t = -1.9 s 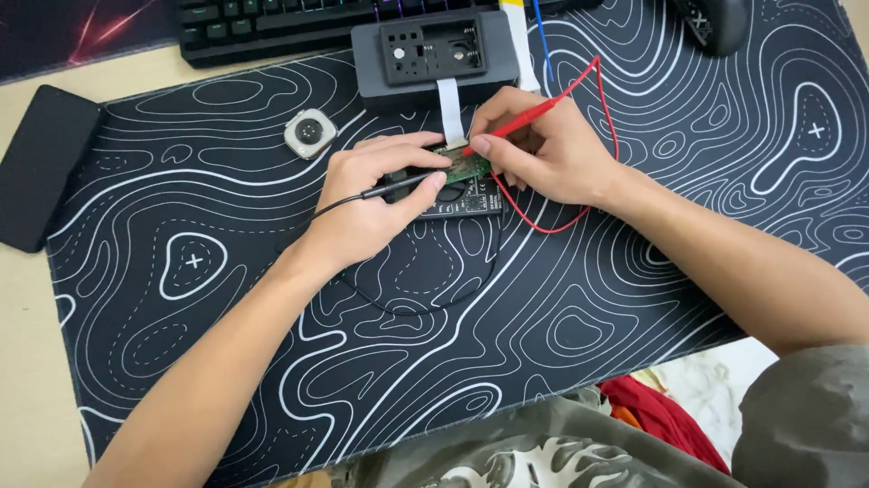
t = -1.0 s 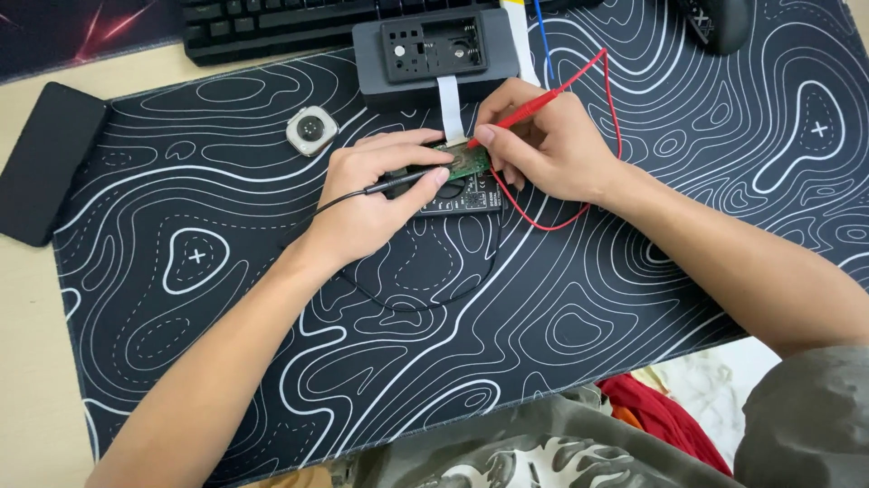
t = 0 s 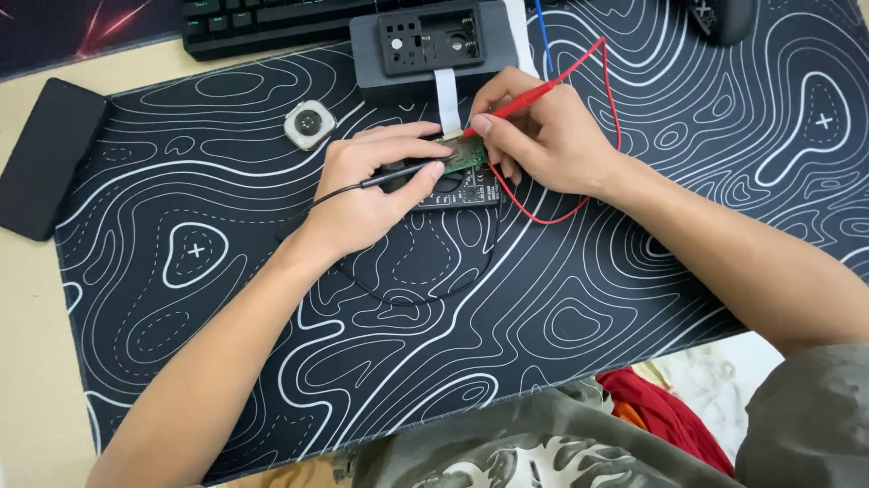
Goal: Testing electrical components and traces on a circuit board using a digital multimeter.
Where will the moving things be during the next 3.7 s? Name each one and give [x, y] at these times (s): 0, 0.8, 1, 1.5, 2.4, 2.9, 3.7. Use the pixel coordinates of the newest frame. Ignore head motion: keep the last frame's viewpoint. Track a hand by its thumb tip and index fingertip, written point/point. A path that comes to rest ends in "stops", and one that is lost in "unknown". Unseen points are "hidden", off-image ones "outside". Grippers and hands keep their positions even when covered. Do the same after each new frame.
red multimeter probe: [511, 108] [506, 108] [506, 109] [508, 108] [507, 115] [514, 109] [526, 101]

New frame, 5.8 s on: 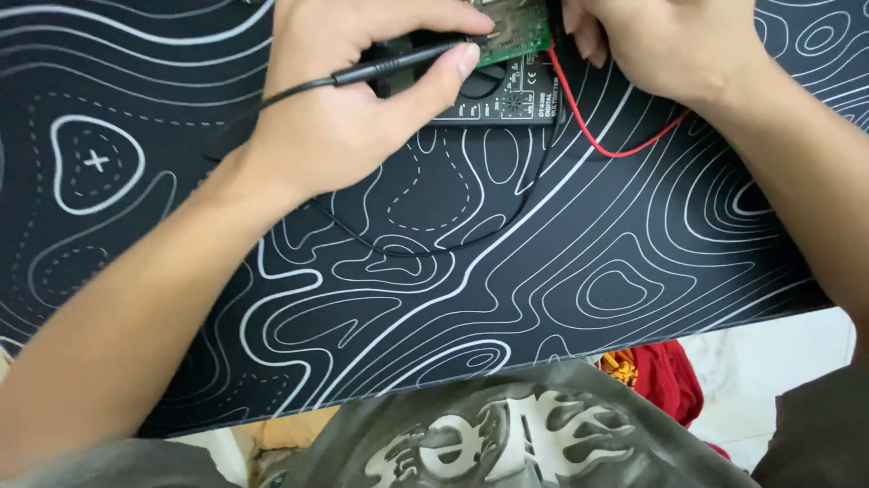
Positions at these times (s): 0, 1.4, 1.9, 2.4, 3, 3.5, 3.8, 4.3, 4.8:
black multimeter probe: [396, 64] [400, 64] [407, 66] [411, 64] [405, 64] [405, 67] [404, 70] [376, 44] [381, 48]
left hand: [474, 41]/[487, 27] [468, 48]/[478, 23] [467, 58]/[484, 16] [469, 46]/[481, 8] [457, 59]/[474, 19] [460, 56]/[473, 25] [463, 51]/[476, 24] [439, 26]/[457, 7] [440, 28]/[457, 7]

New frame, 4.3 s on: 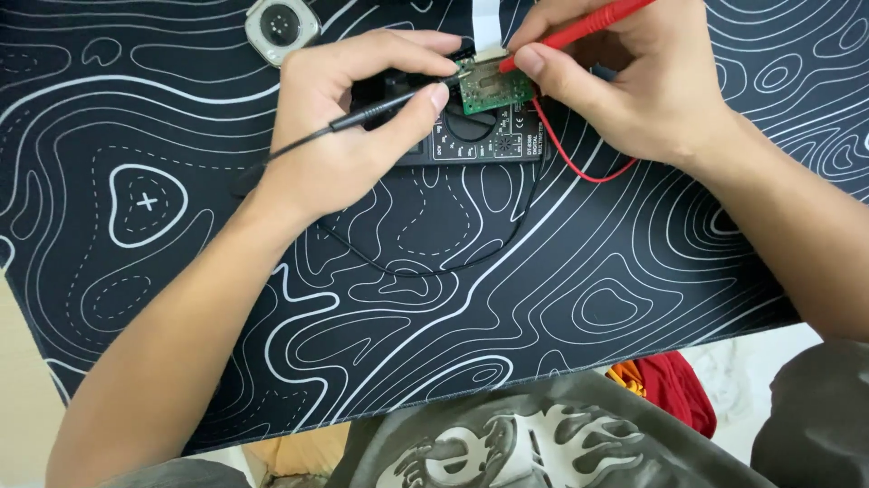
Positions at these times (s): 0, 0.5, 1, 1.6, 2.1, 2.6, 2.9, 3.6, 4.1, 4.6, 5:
red multimeter probe: [576, 31] [576, 17] [565, 61] [585, 42] [575, 40] [581, 36] stops
black multimeter probe: [388, 106] [393, 109] [393, 107] [392, 111] [397, 113] [406, 117] [406, 117] [396, 115] stops
left hand: [440, 90]/[454, 75] [441, 92]/[454, 75] [439, 90]/[454, 71] [440, 91]/[453, 70] [451, 105]/[462, 83] [456, 105]/[465, 85] [454, 103]/[463, 83] [447, 99]/[458, 80] stops
right hand: [512, 47]/[510, 56] [532, 28]/[530, 34] [506, 62]/[498, 58] [519, 47]/[519, 42] [509, 52]/[507, 42] [513, 51]/[511, 47] [510, 52]/[510, 51] [512, 49]/[513, 57] [513, 47]/[513, 49] [508, 51]/[509, 55] [509, 45]/[508, 57]

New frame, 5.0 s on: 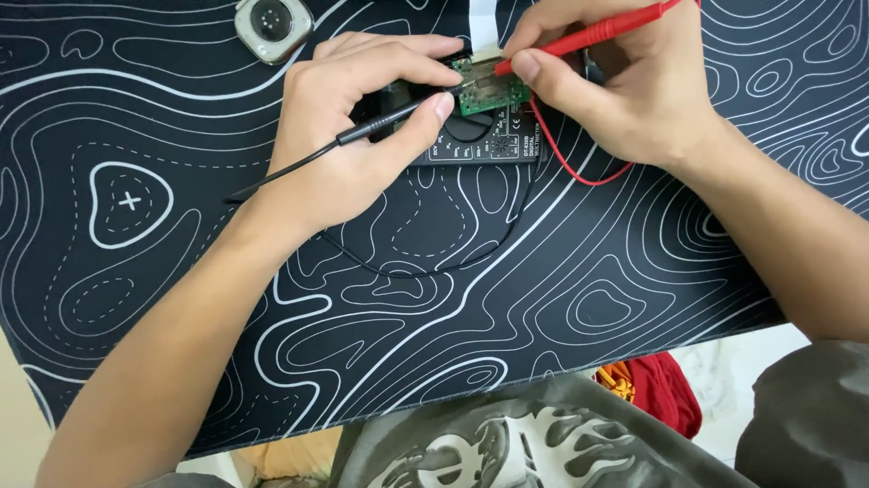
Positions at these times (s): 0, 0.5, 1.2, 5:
left hand: [444, 102]/[455, 84] [460, 109]/[468, 91] [455, 109]/[466, 87] [446, 103]/[459, 90]

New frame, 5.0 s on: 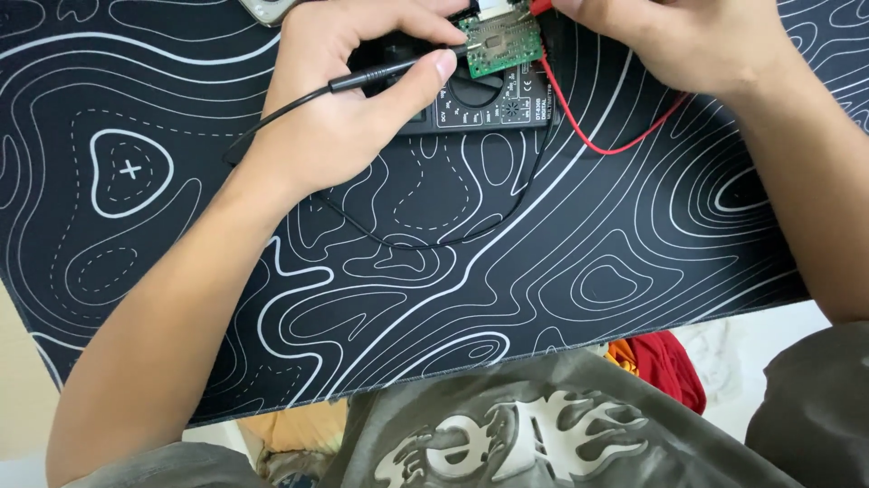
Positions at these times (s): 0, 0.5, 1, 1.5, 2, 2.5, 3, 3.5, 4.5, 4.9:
red multimeter probe: hidden hidden outside outside outside outside outside outside [590, 1] outside
black multimeter probe: [392, 69] [394, 72] [398, 84] [395, 80] [401, 84] [417, 90] [412, 91] [408, 86] [394, 80] [393, 79]
left hand: [448, 57]/[461, 43] [445, 57]/[460, 40] [449, 66]/[462, 46] [450, 65]/[461, 43] [449, 65]/[462, 43] [472, 63]/[477, 42] [467, 64]/[475, 46] [461, 65]/[470, 44] [444, 58]/[455, 34] [446, 56]/[455, 35]

